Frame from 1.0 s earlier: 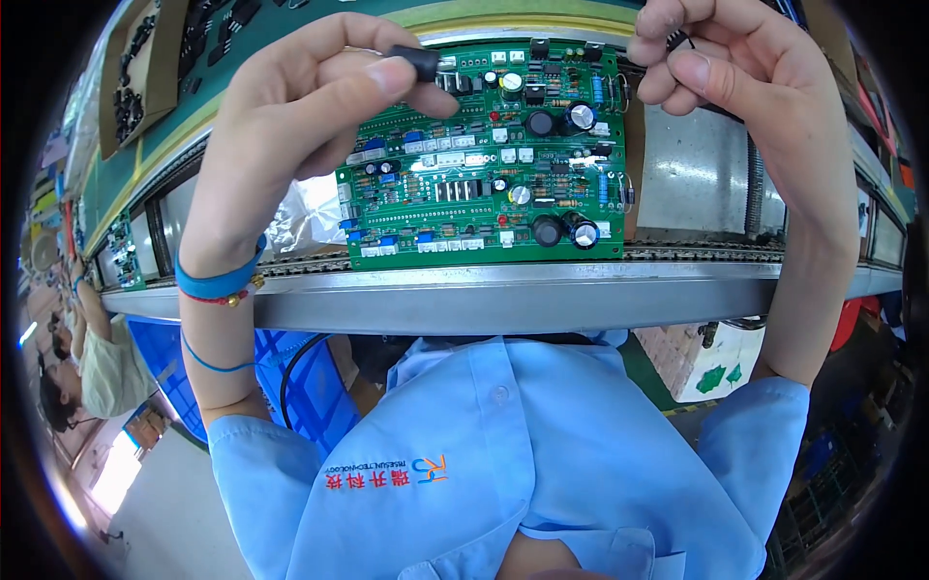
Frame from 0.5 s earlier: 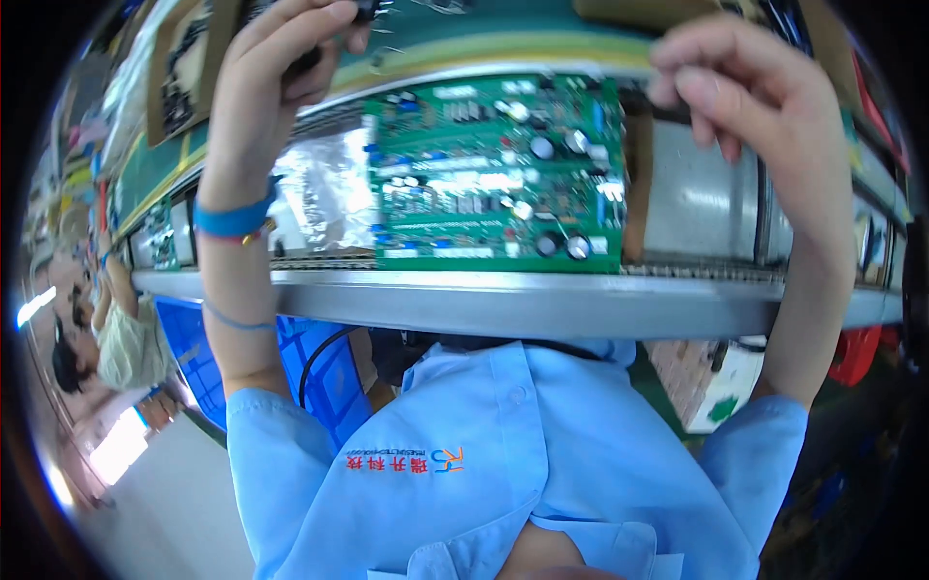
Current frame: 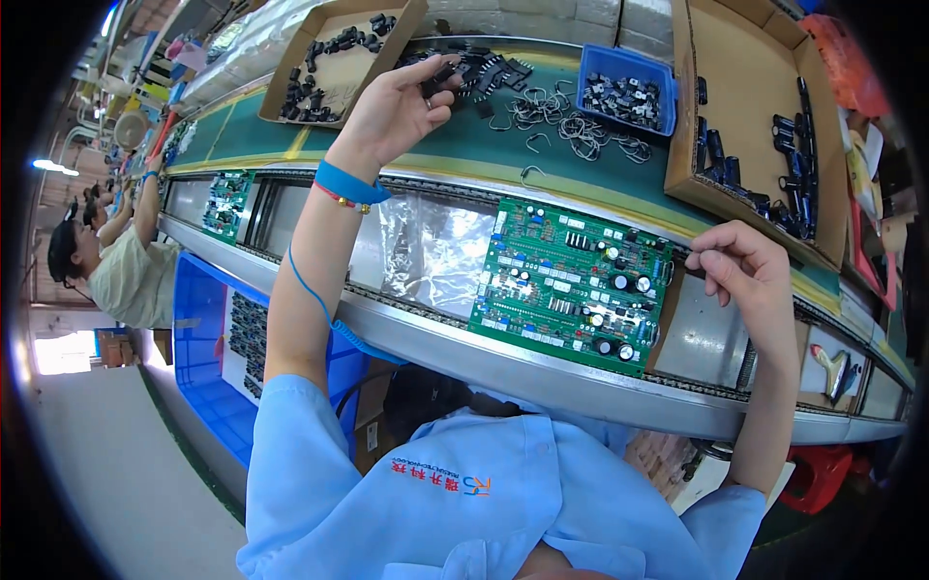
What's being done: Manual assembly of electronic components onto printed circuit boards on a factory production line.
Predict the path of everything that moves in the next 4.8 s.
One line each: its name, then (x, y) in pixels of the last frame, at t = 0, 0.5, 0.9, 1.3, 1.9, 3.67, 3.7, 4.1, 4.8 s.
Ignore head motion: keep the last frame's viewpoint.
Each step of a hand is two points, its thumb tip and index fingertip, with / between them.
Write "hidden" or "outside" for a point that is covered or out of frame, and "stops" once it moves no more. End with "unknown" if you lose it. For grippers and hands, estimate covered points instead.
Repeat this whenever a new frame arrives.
small black transistor: hidden hidden hidden (705, 240) hidden (674, 275) (674, 276) (642, 275) (626, 286)
left hand: (435, 57)/(460, 59) (339, 37)/(333, 27) (441, 79)/(433, 65) (433, 53)/(449, 50) (584, 255)/(594, 242) (436, 81)/(427, 70) (445, 92)/(433, 78) (434, 98)/(427, 86) (495, 99)/(484, 92)
right hand: (706, 256)/(694, 248) (706, 262)/(694, 250) (706, 248)/(690, 221) (699, 250)/(692, 225) (700, 257)/(694, 247) (686, 279)/(678, 265) (687, 279)/(679, 264) (653, 292)/(639, 265) (633, 301)/(620, 285)

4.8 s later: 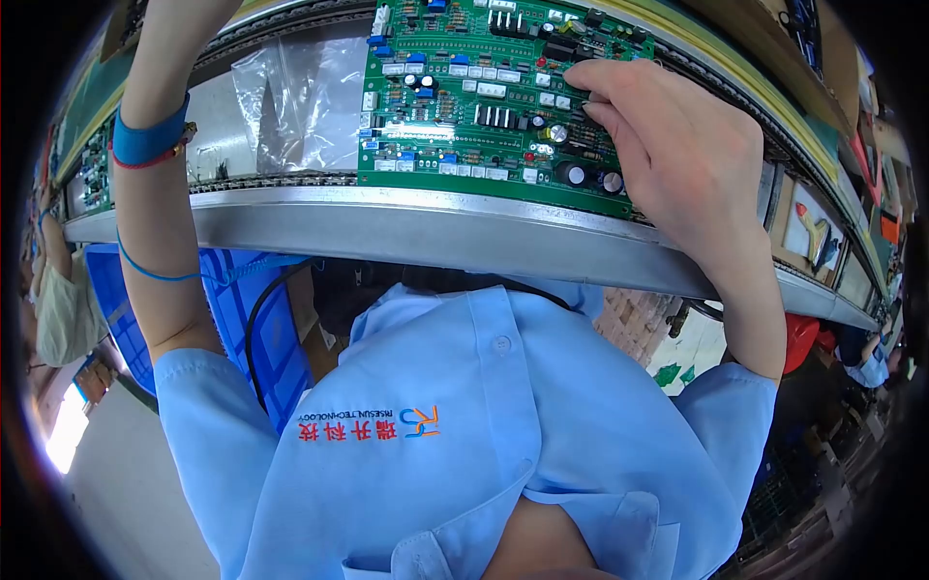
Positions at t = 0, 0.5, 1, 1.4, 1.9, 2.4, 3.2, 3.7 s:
flat black bridge rectifier: hidden outside (535, 124) (535, 145) stops
small black transistor: (591, 87) (576, 98) stops
left hand: outside outside (498, 110)/(513, 85) (496, 132)/(496, 121) (404, 89)/(397, 59) (196, 320)/(186, 315) (215, 305)/(204, 295) (222, 304)/(216, 282)
right hand: (606, 107)/(586, 80) (725, 45)/(733, 33) (751, 46)/(759, 42) (739, 50)/(746, 46) (744, 56)/(744, 40) (737, 33)/(728, 18) (712, 36)/(709, 25) (713, 47)/(717, 37)

